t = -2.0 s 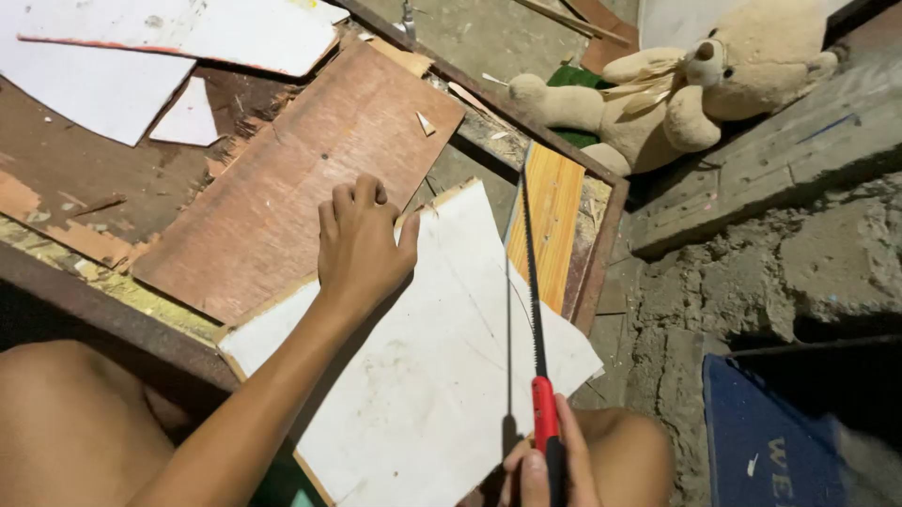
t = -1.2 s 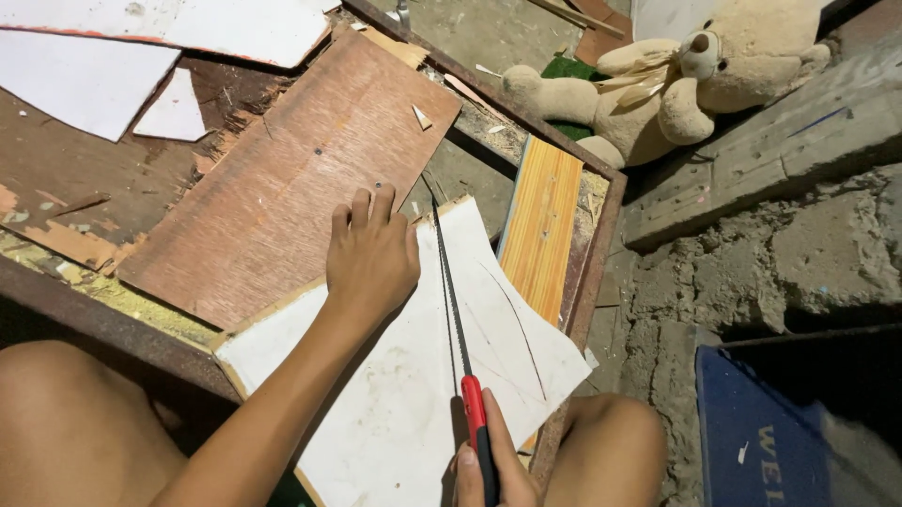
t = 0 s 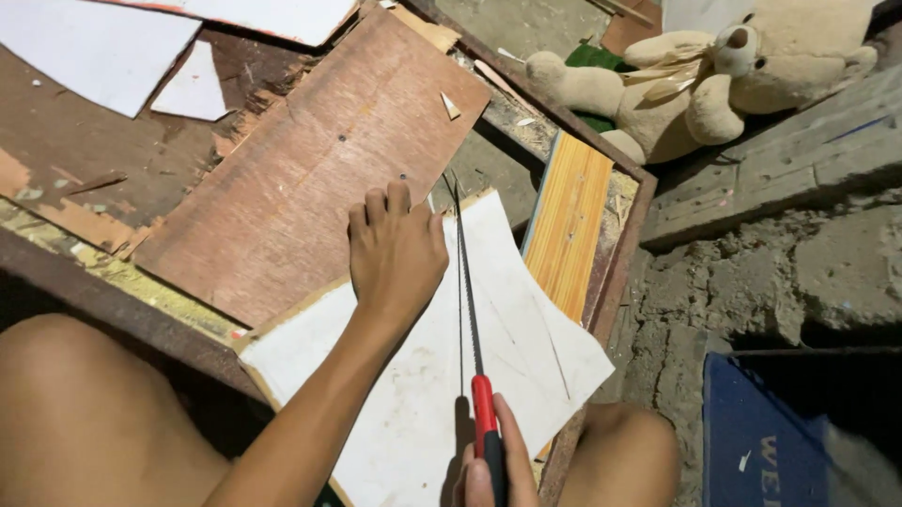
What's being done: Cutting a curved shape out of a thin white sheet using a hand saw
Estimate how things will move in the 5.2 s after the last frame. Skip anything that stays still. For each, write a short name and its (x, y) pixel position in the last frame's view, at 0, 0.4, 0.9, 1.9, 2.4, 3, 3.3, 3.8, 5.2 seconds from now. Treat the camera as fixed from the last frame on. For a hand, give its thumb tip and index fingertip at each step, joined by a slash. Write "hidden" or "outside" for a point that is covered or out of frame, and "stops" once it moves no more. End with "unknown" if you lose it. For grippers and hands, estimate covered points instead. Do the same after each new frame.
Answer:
hand saw with red and black handle: (481, 380) (536, 379) (489, 379) (495, 392) (496, 388) (491, 423) (491, 431) (484, 393) (493, 431)
right hand: (476, 460)/(497, 399) (513, 464)/(552, 394) (494, 449)/(511, 395) (498, 468)/(516, 411) (500, 455)/(512, 404) (492, 494)/(506, 442) (476, 498)/(485, 446) (480, 469)/(479, 420) (507, 482)/(512, 447)

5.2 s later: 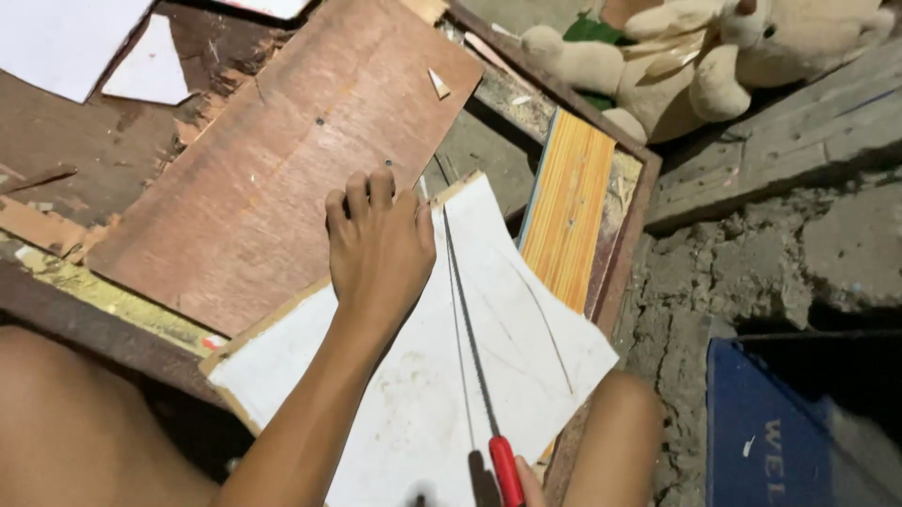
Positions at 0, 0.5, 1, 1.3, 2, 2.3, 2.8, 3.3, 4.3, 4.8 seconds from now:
hand saw with red and black handle: (493, 425) (518, 408) (543, 415) (535, 403) (497, 391) (497, 383) (497, 368) (475, 316) (475, 309) (469, 316)
thin white sheet with brown edging: (416, 355) (427, 339) (431, 360) (431, 360) (425, 342) (422, 341) (422, 347) stops
left hand: (425, 205)/(411, 203) (427, 199)/(418, 198) (440, 205)/(411, 154) (437, 224)/(419, 153) (426, 229)/(416, 175) (426, 226)/(414, 171) (425, 230)/(416, 185) (413, 229)/(401, 217) (402, 221)/(396, 204) (423, 227)/(414, 187)
right hand: (509, 479)/(514, 442) (526, 491)/(538, 426) (546, 502)/(559, 433) (545, 485)/(556, 421) (511, 474)/(523, 411) unknown

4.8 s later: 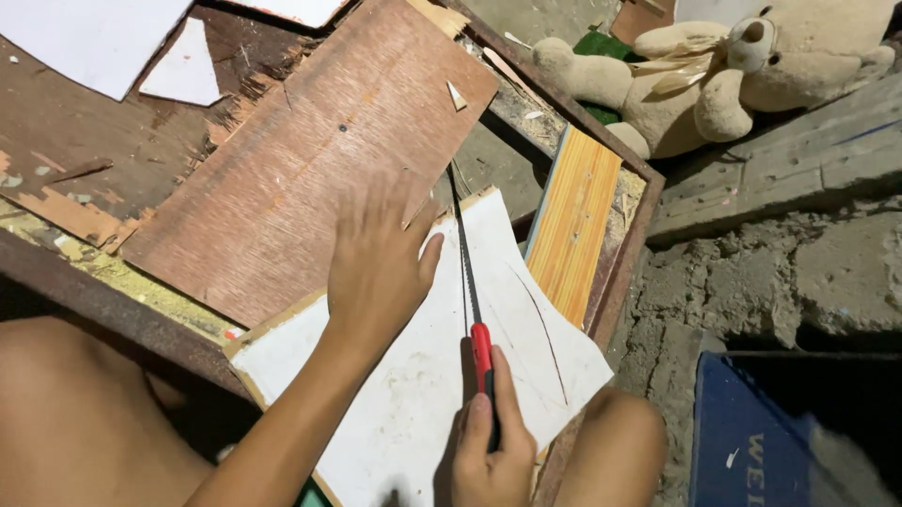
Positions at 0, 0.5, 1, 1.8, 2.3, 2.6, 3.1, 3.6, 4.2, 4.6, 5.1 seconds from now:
hand saw with red and black handle: (479, 328) (481, 330) (484, 331) (490, 336) (506, 334) (596, 313) (634, 215) (629, 263) (670, 286) (680, 314) (624, 289)
thin white sheet with brown edging: (426, 356) (424, 357) (430, 363) (430, 363) (436, 361) (439, 356) (463, 384) (440, 363) (434, 332) (418, 346) (429, 342)
left hand: (439, 240)/(432, 202) (435, 232)/(422, 221) (406, 265)/(396, 253) (446, 229)/(434, 218) (460, 220)/(442, 213) (468, 217)/(453, 214) (510, 244)/(487, 247) (476, 216)/(454, 219) (452, 177)/(430, 191) (460, 195)/(454, 159) (474, 236)/(438, 181)
right hand: (485, 403)/(500, 350) (489, 396)/(502, 350) (492, 395)/(501, 349) (499, 398)/(507, 349) (516, 414)/(527, 354) (607, 414)/(624, 350) (605, 283)/(615, 272) (605, 329)/(626, 315) (612, 336)/(637, 333) (619, 356)/(642, 359) (601, 331)/(612, 333)

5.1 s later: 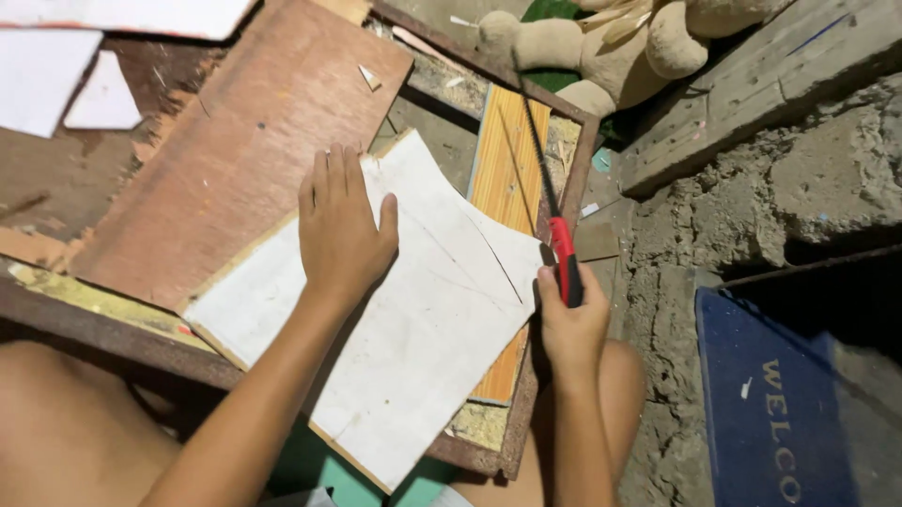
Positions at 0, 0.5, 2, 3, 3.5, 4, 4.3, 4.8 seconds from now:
hand saw with red and black handle: (558, 223) (403, 149) (302, 156) (299, 158) (299, 156) (300, 158) (301, 155) (298, 150)
hourglass-shaped white offcut: hidden hidden (486, 188) (520, 180) (569, 182) (649, 212) (659, 265) (668, 295)
left hand: (394, 197)/(349, 152) (355, 180)/(293, 121) (352, 201)/(346, 170) (351, 200)/(347, 171) (352, 199)/(347, 171) (352, 198)/(348, 170) (355, 197)/(348, 169) (360, 196)/(345, 153)
right hand: (544, 267)/(556, 267) (408, 197)/(427, 187) (536, 196)/(539, 247) (562, 198)/(550, 248) (582, 207)/(561, 244) (614, 223)/(579, 256) (640, 238)/(601, 266) (654, 276)/(618, 293)

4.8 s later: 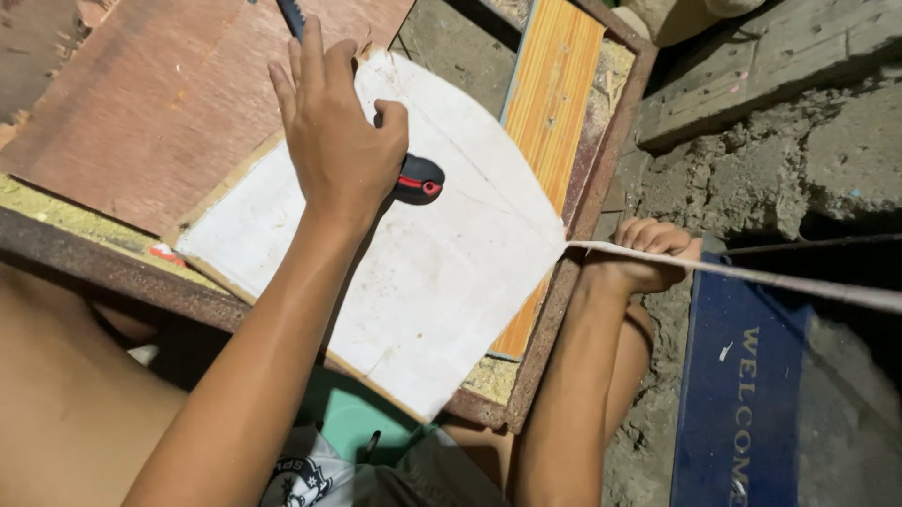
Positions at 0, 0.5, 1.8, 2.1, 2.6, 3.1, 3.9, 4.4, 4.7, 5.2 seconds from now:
hand saw with red and black handle: (302, 37) (304, 35) (643, 159) (543, 243) (478, 254) (476, 287) (470, 250) (469, 252) (461, 199) (488, 278)
thin white sheet with brown edging: (390, 232) (392, 227) (414, 240) (408, 244) (401, 250) (403, 245) (403, 246) (399, 238) (402, 237) (406, 242)
hourglass-shaped white offcut: (712, 268) hidden outside stops
left hand: (377, 110)/(363, 50) (387, 106)/(357, 30) (387, 169)/(316, 95) (398, 175)/(336, 95) (406, 172)/(352, 88) (415, 121)/(393, 41) (413, 124)/(391, 46) (413, 119)/(393, 46) (411, 117)/(392, 43) (413, 113)/(389, 37)

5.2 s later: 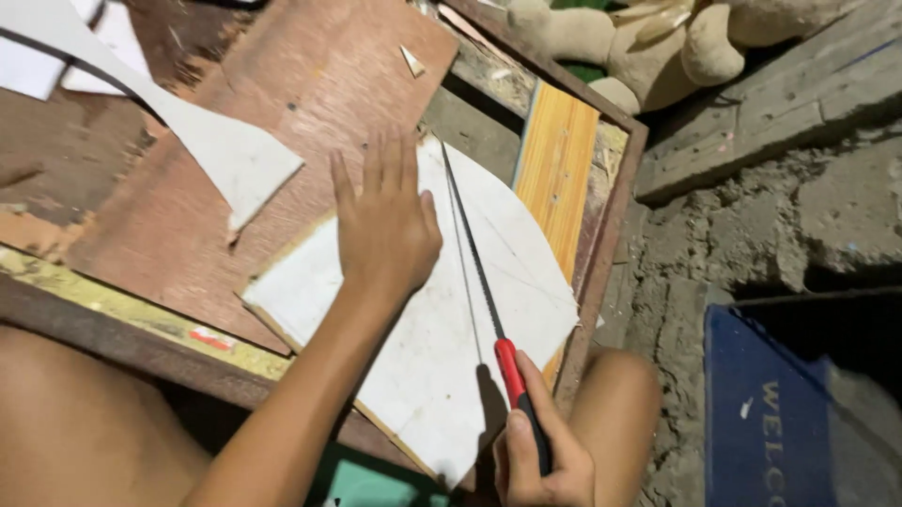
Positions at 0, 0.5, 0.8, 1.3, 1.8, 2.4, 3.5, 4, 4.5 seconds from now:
hand saw with red and black handle: (503, 344) (478, 263) (484, 288) (483, 265) (484, 286) (545, 282) (574, 260) (523, 339) (505, 306)
left hand: (431, 188)/(411, 126) (432, 190)/(413, 128) (431, 188)/(413, 125) (431, 189)/(413, 127) (430, 189)/(412, 126) (427, 184)/(413, 125) (408, 159)/(390, 104) (430, 187)/(413, 126) (431, 185)/(414, 127)
right hand: (516, 397)/(518, 343) (490, 325)/(490, 278) (491, 343)/(492, 293) (491, 321)/(490, 272) (496, 347)/(499, 297) (596, 361)/(578, 299) (675, 338)/(613, 277) (533, 411)/(544, 345) (518, 358)/(510, 300)

